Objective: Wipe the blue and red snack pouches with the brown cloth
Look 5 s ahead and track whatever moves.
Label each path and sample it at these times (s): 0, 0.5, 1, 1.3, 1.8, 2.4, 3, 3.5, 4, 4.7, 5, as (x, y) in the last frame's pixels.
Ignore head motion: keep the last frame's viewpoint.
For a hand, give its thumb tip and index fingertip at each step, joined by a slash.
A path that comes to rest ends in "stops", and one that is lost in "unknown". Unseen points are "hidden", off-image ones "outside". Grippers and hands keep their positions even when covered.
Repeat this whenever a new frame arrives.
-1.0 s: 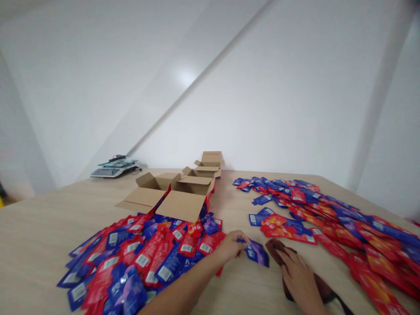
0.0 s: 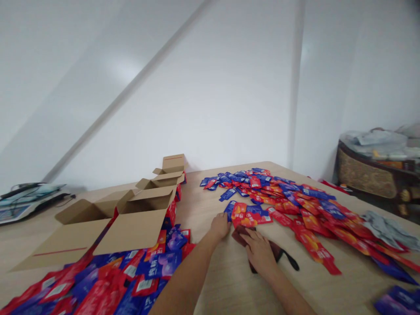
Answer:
brown cloth: (257, 247) (266, 243) (264, 246) (238, 267) (238, 269) (260, 252) (258, 252) (252, 254) (247, 259) (261, 265) (259, 267)
blue snack pouch: (230, 210) (232, 255) (230, 263) (230, 266) (232, 267) (233, 252) (231, 256) (229, 257) (226, 259) (231, 260) (226, 255)
left hand: (230, 222)/(229, 214) (222, 250)/(223, 253) (219, 253)/(220, 252) (222, 254)/(223, 250) (224, 257)/(225, 250) (229, 259)/(231, 252) (226, 253)/(229, 267) (224, 253)/(228, 272) (226, 253)/(228, 274) (227, 257)/(227, 274) (224, 255)/(225, 271)
right hand: (251, 246)/(241, 235) (261, 241)/(252, 227) (257, 242)/(249, 230) (231, 272)/(221, 254) (235, 268)/(224, 252) (255, 246)/(247, 231) (252, 254)/(244, 239) (245, 258)/(236, 244) (241, 262)/(232, 248) (250, 262)/(242, 252) (247, 263)/(239, 258)

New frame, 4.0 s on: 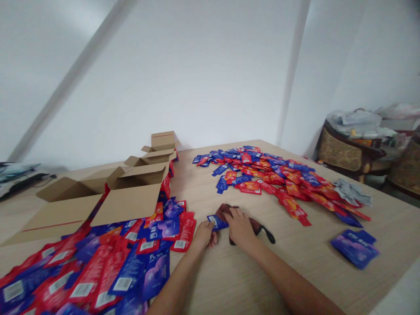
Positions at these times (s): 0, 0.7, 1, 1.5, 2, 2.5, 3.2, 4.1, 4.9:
brown cloth: (236, 221) (248, 225) (246, 226) (255, 220) (240, 226) (251, 217) (250, 217) (250, 216) (247, 214)
blue snack pouch: (218, 222) (223, 223) (218, 219) (220, 215) (219, 228) (226, 220) (182, 207) (192, 207) (192, 207)
blue snack pouch: (222, 185) (222, 185) (222, 185) (222, 185) (222, 185) (222, 185) (222, 185) (222, 183) (231, 224)
left hand: (218, 218)/(220, 233) (219, 221)/(219, 233) (216, 219)/(217, 231) (215, 219)/(218, 228) (211, 225)/(221, 221) (223, 232)/(222, 214) (179, 218)/(177, 205) (226, 196)/(225, 188) (229, 254)/(236, 236)
right hand: (231, 224)/(223, 214) (238, 223)/(232, 216) (236, 224)/(229, 221) (247, 214)/(241, 207) (234, 224)/(226, 218) (244, 215)/(238, 208) (244, 216)/(237, 208) (243, 214)/(236, 207) (241, 216)/(233, 209)

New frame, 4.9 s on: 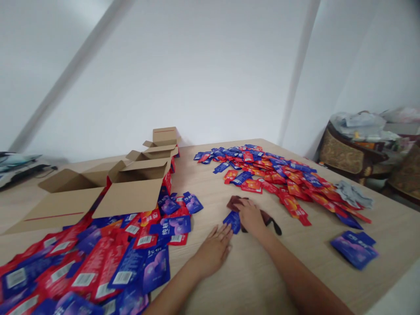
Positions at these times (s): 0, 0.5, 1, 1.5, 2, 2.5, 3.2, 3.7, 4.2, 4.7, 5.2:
brown cloth: (248, 213) (250, 213) (256, 208) (256, 212) (243, 211) (240, 220) (245, 218) (244, 215) (253, 212) stops
blue snack pouch: (192, 203) (192, 203) (192, 203) (192, 203) (192, 203) (192, 203) (192, 203) (192, 203) (192, 203) (186, 199) (175, 205)
blue snack pouch: (232, 221) (231, 222) (231, 214) (230, 208) (225, 218) (225, 228) (224, 219) (223, 216) (178, 200) hidden hidden
left hand: (230, 251)/(236, 234) (227, 238)/(228, 227) (227, 237)/(226, 224) (224, 218)/(225, 216) (216, 215)/(219, 222) (218, 218)/(221, 227) (215, 216)/(218, 224) (215, 218)/(218, 225) (184, 203)/(183, 206) (196, 207)/(193, 199) (182, 217)/(180, 207)
right hand: (242, 214)/(234, 207) (246, 214)/(235, 207) (247, 210)/(241, 202) (253, 206)/(247, 197) (237, 214)/(230, 206) (230, 222)/(223, 219) (240, 220)/(231, 225) (238, 217)/(229, 215) (247, 212)/(239, 206) stops

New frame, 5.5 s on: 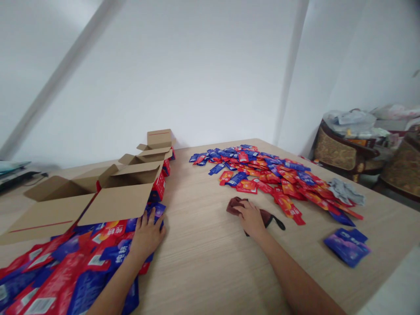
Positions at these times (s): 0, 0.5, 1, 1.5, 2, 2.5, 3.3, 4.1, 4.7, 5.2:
brown cloth: (248, 213) (248, 214) (248, 213) (253, 211) (254, 207) (234, 223) (224, 228) (242, 213) (239, 215) (249, 214)
blue snack pouch: (157, 211) (156, 211) (171, 210) stops
blue snack pouch: (237, 179) (237, 179) (237, 179) (237, 179) (236, 180) (222, 228) (223, 221) (219, 222) (219, 221) (221, 215)
left hand: (163, 227)/(163, 215) (159, 224)/(162, 214) (176, 218)/(178, 208) (224, 199)/(223, 188) (233, 194)/(235, 186) (222, 233)/(224, 220) (214, 217)/(216, 216) (212, 219)/(214, 218) (209, 226)/(215, 217) (214, 222)/(215, 219)
right hand: (242, 214)/(234, 208) (242, 214)/(234, 208) (242, 214)/(234, 208) (246, 209)/(239, 201) (250, 204)/(243, 196) (231, 220)/(223, 212) (219, 231)/(211, 216) (234, 215)/(228, 207) (234, 217)/(227, 204) (242, 212)/(237, 203)

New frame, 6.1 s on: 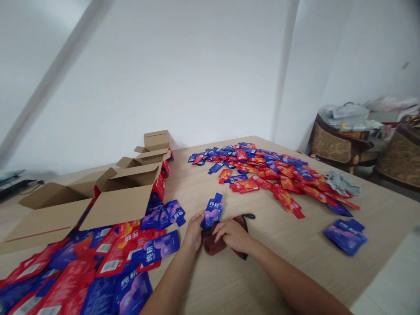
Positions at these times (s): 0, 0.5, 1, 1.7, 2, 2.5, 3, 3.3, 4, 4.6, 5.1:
brown cloth: (226, 237) (222, 221) (241, 215) (251, 205) (251, 204) (235, 213) (252, 209) (239, 212) (243, 212) (228, 222) (223, 229)
blue snack pouch: (213, 213) (216, 209) (181, 202) (169, 215) stops
red snack pouch: (243, 186) (243, 186) (243, 186) (239, 186) (239, 188) (222, 220) (228, 216) (225, 218) (224, 217) (216, 233) (222, 219)
left hand: (208, 214)/(210, 212) (208, 211)/(216, 210) (182, 206)/(188, 203) (236, 189)/(235, 180) (243, 200)/(241, 191) (232, 242)/(226, 226) (228, 241)/(225, 228) (226, 238)/(223, 221) (221, 227)/(217, 214) (216, 222)/(216, 221) (212, 222)/(210, 220)
right hand: (226, 237)/(212, 245) (224, 232)/(208, 222) (235, 217)/(226, 209) (250, 201)/(246, 190) (251, 200)/(247, 190) (233, 216)/(224, 206) (247, 207)/(240, 200) (236, 217)/(227, 205) (239, 212)/(232, 201) (222, 226)/(214, 213) (220, 230)/(211, 216)

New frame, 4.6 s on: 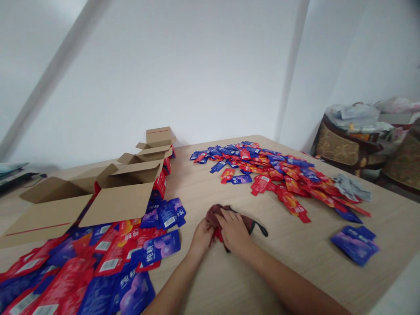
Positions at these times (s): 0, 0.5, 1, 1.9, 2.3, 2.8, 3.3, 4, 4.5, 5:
brown cloth: (229, 223) (224, 231) (251, 210) (249, 211) (249, 211) (247, 209) (247, 209) (246, 211) (250, 208) (250, 211)
red snack pouch: (217, 234) (223, 220) (222, 216) (206, 209) (202, 208) (183, 202) stops
red snack pouch: (228, 175) (228, 175) (228, 175) (228, 175) (228, 175) (228, 175) (223, 179) (228, 220) (229, 220) (229, 211)
left hand: (217, 223)/(217, 222) (213, 223)/(211, 221) (215, 228)/(213, 218) (191, 212)/(192, 210) (215, 223)/(211, 211) (224, 191)/(221, 182) (226, 194)/(223, 187) (230, 261)/(230, 237) (228, 257)/(228, 234) (218, 224)/(221, 218)
right hand: (223, 227)/(215, 213) (222, 232)/(212, 216) (246, 210)/(238, 199) (243, 212)/(235, 203) (243, 212)/(235, 203) (241, 210)/(234, 202) (241, 210)/(234, 202) (239, 214)/(230, 202) (242, 208)/(237, 200) (248, 206)/(241, 195)

